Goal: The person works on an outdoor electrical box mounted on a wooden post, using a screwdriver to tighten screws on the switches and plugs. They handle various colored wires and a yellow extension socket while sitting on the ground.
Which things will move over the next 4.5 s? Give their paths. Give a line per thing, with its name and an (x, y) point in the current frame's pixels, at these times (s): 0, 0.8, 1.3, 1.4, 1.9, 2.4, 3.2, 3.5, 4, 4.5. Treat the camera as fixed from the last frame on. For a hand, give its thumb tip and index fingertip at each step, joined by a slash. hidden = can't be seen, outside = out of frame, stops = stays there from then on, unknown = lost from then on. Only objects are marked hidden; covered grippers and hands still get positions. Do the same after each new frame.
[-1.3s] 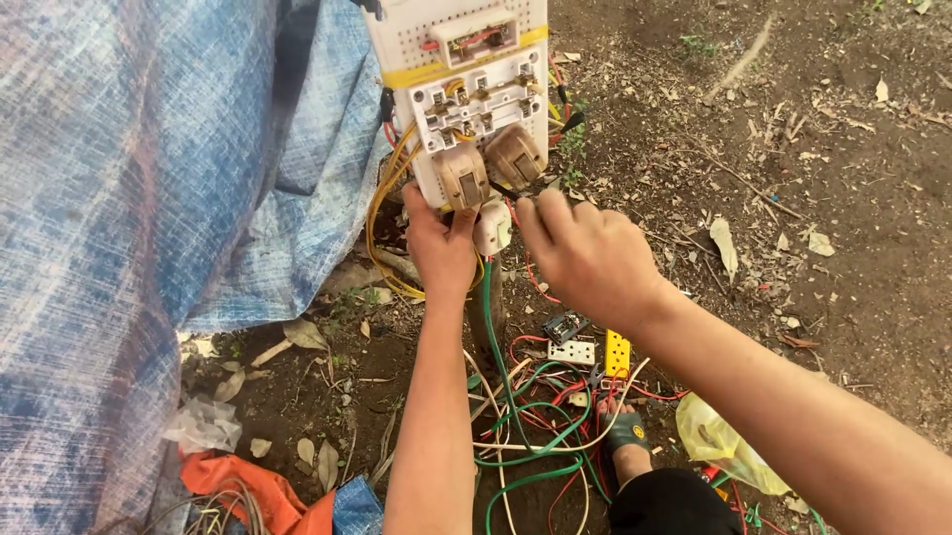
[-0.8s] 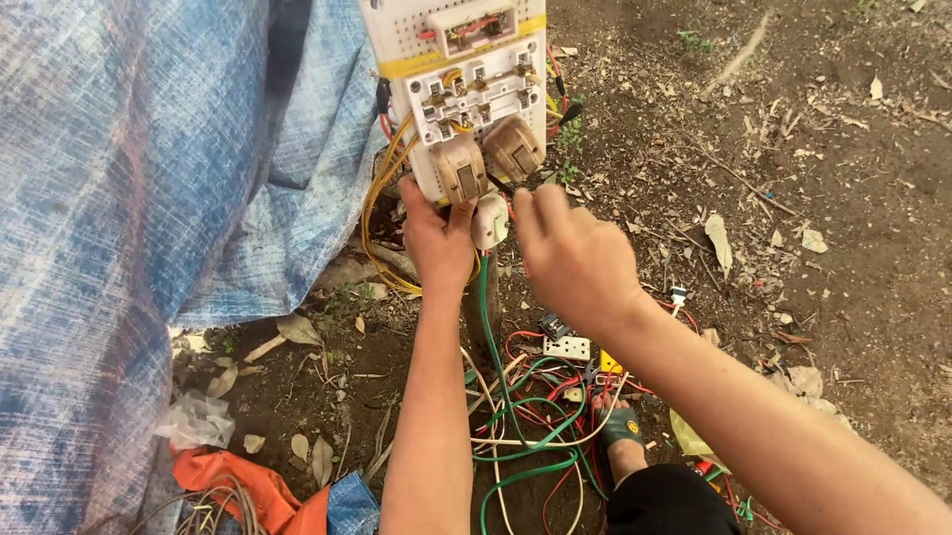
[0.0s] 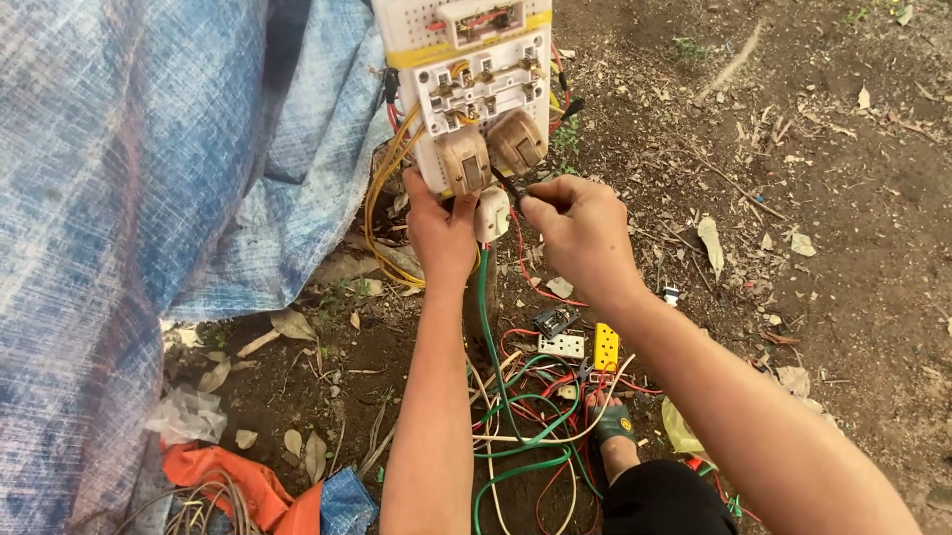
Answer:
black-handled screwdriver: (518, 195) (512, 193) (507, 190) (507, 192) (562, 257) (577, 284) (559, 277) (564, 271) (553, 204) (550, 206)
left hand: (466, 192)/(438, 175) (464, 197)/(437, 180) (464, 196)/(438, 180) (464, 198)/(438, 182) (486, 201)/(432, 174) (493, 197)/(460, 169) (488, 182)/(448, 129) (498, 177)/(416, 147) (500, 179)/(419, 143) (502, 186)/(422, 147)
right hand: (525, 209)/(526, 197) (539, 223)/(526, 185) (520, 218)/(524, 189) (527, 219)/(530, 184) (570, 260)/(563, 243) (583, 295)/(576, 264) (564, 307)/(565, 271) (578, 295)/(577, 264) (558, 223)/(560, 193) (562, 226)/(557, 198)

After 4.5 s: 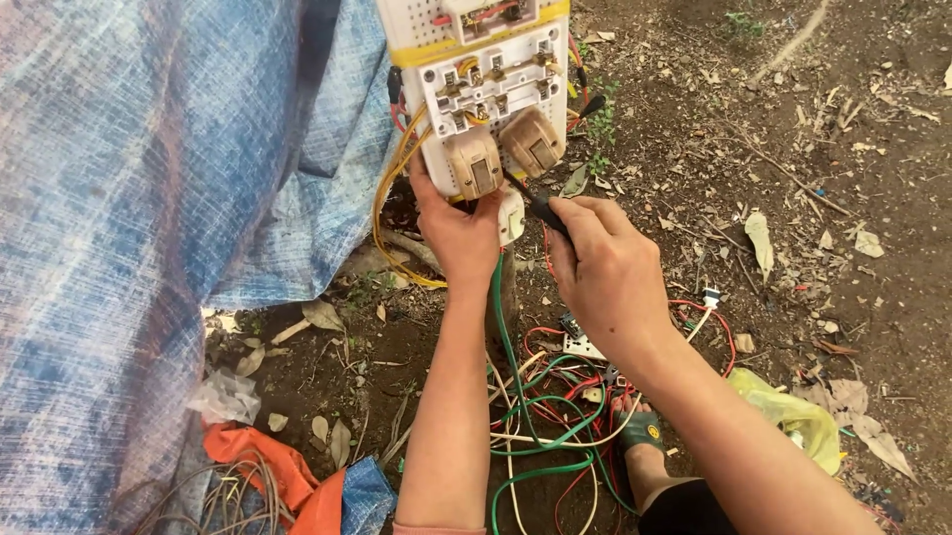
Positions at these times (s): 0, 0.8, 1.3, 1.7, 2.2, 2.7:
black-handled screwdriver: (543, 210) (525, 213) (525, 205) (529, 203) (521, 193) (520, 188)
right hand: (555, 230)/(550, 201) (539, 229)/(537, 191) (537, 214)/(535, 187) (534, 215)/(531, 196) (533, 204)/(530, 192) (535, 208)/(540, 201)

